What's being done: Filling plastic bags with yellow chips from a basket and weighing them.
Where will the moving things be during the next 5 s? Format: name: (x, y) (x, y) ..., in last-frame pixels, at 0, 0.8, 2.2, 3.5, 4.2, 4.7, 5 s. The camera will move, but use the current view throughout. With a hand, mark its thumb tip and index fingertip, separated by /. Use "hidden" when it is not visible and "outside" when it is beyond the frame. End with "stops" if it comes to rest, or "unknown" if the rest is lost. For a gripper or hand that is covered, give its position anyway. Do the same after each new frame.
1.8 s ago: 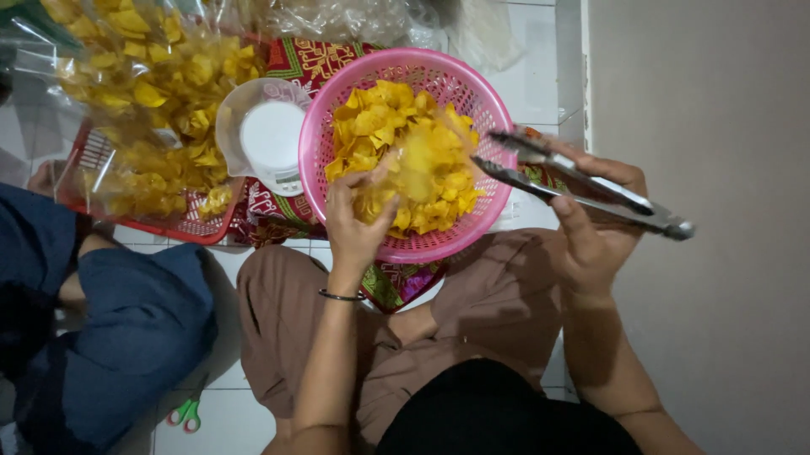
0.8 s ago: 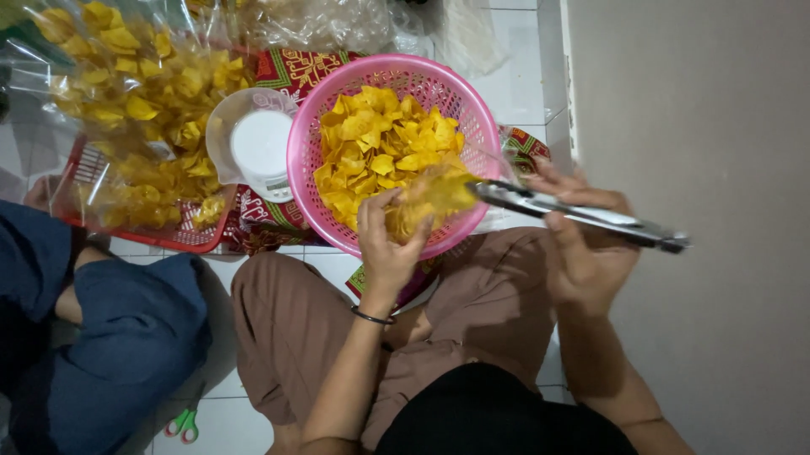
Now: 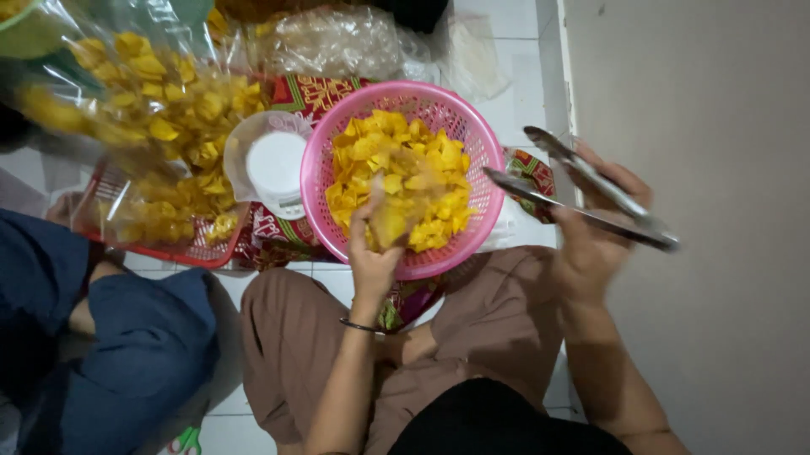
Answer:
metal tongs: (587, 198) (448, 215) (453, 209) (448, 214) (533, 199) (499, 210) (516, 198)
clear plastic bag with chips: (397, 205) (369, 204) (370, 201) (378, 203) (381, 199) (385, 198) (377, 198)
left hand: (409, 235)/(378, 207) (387, 216)/(345, 193) (387, 220)/(354, 194) (386, 223)/(352, 194) (388, 224)/(356, 194) (391, 224)/(357, 196) (390, 224)/(350, 196)
right hand: (550, 202)/(608, 169) (427, 231)/(438, 203) (430, 221)/(436, 204) (423, 225)/(427, 203) (496, 197)/(507, 192) (448, 209)/(471, 192) (464, 200)/(503, 167)

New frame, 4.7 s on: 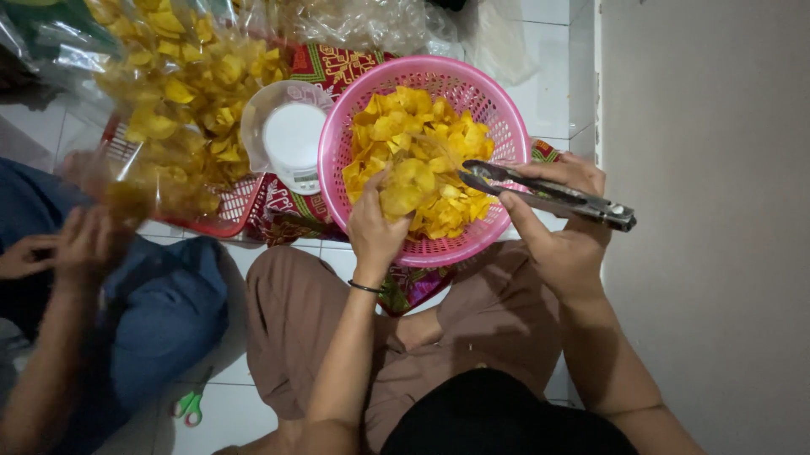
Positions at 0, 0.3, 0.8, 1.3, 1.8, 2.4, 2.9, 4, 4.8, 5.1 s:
metal tongs: (549, 195) (567, 184) (478, 219) (480, 218) (481, 219) (483, 216) (478, 219) (478, 227) (483, 222) (484, 224)
clear plastic bag with chips: (411, 177) (403, 176) (382, 188) (395, 186) (398, 186) (392, 186) (244, 86) (302, 124) stops
left hand: (416, 205)/(385, 173) (415, 204)/(377, 173) (418, 198)/(389, 182) (416, 198)/(396, 210) (415, 199)/(395, 180) (409, 191)/(382, 173) (297, 96)/(246, 87) (331, 227)/(310, 192) (335, 224)/(311, 191) (337, 223)/(314, 190)
right hand: (493, 191)/(521, 174) (510, 182)/(556, 150) (451, 222)/(468, 195) stops

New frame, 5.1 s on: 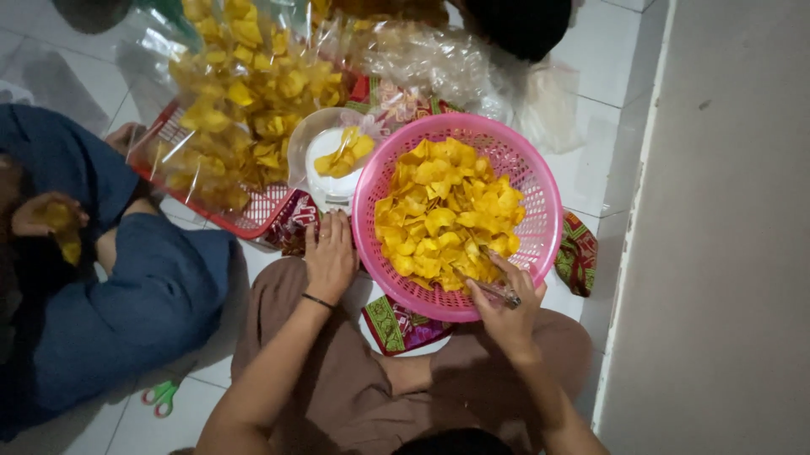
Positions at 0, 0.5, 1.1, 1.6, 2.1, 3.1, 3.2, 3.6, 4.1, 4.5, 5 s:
metal tongs: (499, 286) (499, 284) (497, 285) (493, 280) (495, 283) (539, 245) (539, 246) (605, 268) (601, 279) (600, 279) (570, 279)
clear plastic bag with chips: (349, 149) (349, 149) (349, 149) (349, 149) (358, 144) (432, 213) (439, 209) (441, 236) (461, 253) stops
left hand: (355, 249)/(342, 213) (351, 243)/(342, 215) (348, 235)/(344, 220) (318, 199)/(311, 182) (359, 165)/(341, 142) (433, 248)/(419, 229) (439, 251)/(423, 232) (440, 266)/(423, 240) (457, 272)/(434, 229) (461, 272)/(440, 233) (463, 274)/(447, 234)
right hand: (466, 281)/(490, 259) (468, 281)/(490, 259) (466, 282)/(489, 262) (468, 278)/(492, 258) (468, 280)/(491, 261) (509, 244)/(529, 236) (515, 243)/(528, 239) (579, 255)/(596, 257) (589, 280)/(606, 267) (572, 277)/(591, 259) (520, 273)/(541, 261)

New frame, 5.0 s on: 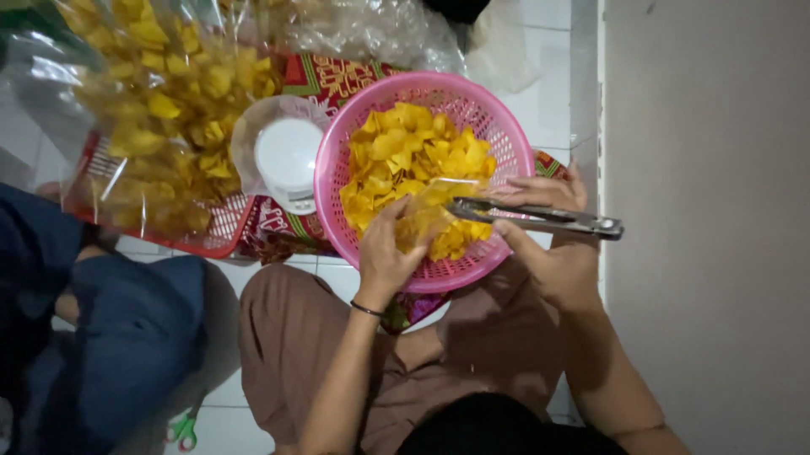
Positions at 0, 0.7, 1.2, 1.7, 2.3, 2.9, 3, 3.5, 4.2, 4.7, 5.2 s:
metal tongs: (537, 217) (498, 240) (484, 247) (493, 194) (571, 193) (551, 220) (543, 216) (511, 217) (488, 229) stops
clear plastic bag with chips: (428, 212) (374, 180) (367, 177) (378, 181) (387, 186) (401, 191) (401, 192) (394, 184) (233, 116) (254, 102) (111, 130)
left hand: (434, 235)/(407, 196) (415, 221)/(375, 177) (379, 190)/(359, 170) (410, 213)/(362, 180) (416, 217)/(378, 178) (422, 224)/(388, 180) (420, 226)/(389, 180) (419, 223)/(384, 187) (290, 147)/(233, 121) (295, 136)/(265, 119) (149, 151)/(78, 153)
right hand: (485, 222)/(504, 205) (457, 243)/(475, 219) (449, 246)/(468, 223) (457, 203)/(472, 183) (527, 194)/(556, 174) (491, 233)/(521, 199) (485, 227)/(513, 190) (475, 217)/(504, 187) (459, 233)/(485, 204) stops

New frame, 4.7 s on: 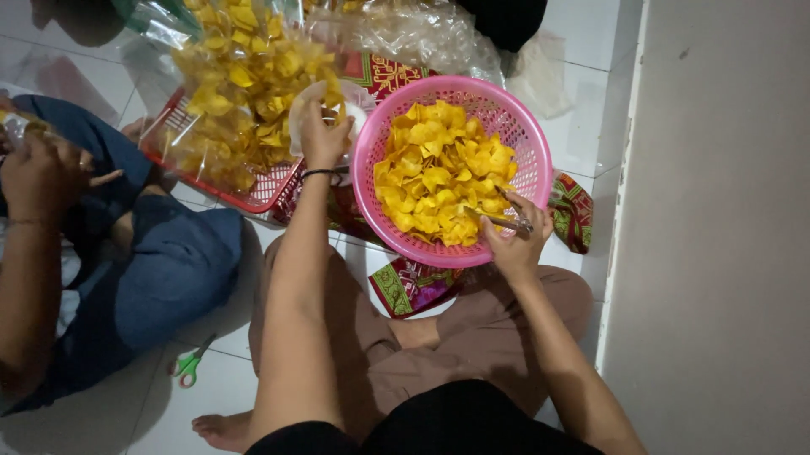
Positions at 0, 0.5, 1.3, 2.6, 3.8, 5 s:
metal tongs: (506, 216) (508, 218) (513, 225) (606, 192) (686, 238) (662, 295)
clear plastic bag with chips: (323, 86) (204, 93) hidden hidden hidden hidden
empty clear plastic bag: hidden hidden hidden hidden (608, 215) (535, 268)
left hand: (350, 120)/(328, 102) (229, 116)/(176, 108) (413, 225)/(370, 179) (450, 233)/(433, 206) (505, 254)/(482, 191) (460, 255)/(466, 254)
right hand: (482, 219)/(508, 195) (485, 219)/(509, 197) (481, 245)/(522, 197) (582, 187)/(591, 191) (651, 230)/(658, 240) (623, 276)/(618, 289)

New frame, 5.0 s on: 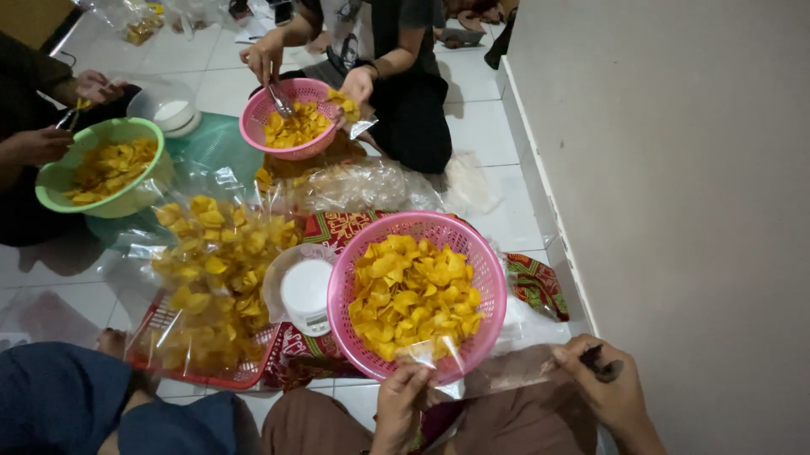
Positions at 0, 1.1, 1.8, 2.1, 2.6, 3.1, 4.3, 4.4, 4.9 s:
metal tongs: (597, 364) (547, 385) (474, 362) (480, 337) (468, 358) (466, 367) (463, 368) (461, 361) (462, 362)
empty clear plastic bag: (487, 369) (373, 288) (405, 290) (435, 312) (431, 327) (428, 342) (423, 345) (422, 346) (422, 336)
left hand: (421, 375)/(427, 371) (356, 322)/(357, 315) (404, 313)/(398, 292) (432, 335)/(429, 309) (412, 345)/(419, 319) (409, 333)/(424, 324) (454, 350)/(459, 336) (433, 344)/(444, 341) (449, 351)/(458, 351)
right hand: (558, 356)/(560, 370) (537, 375)/(542, 355) (475, 395)/(463, 354) (477, 375)/(473, 332) (481, 385)/(474, 357) (495, 397)/(474, 363) (480, 399)/(474, 374) (498, 391)/(485, 359) (478, 390)/(474, 370)

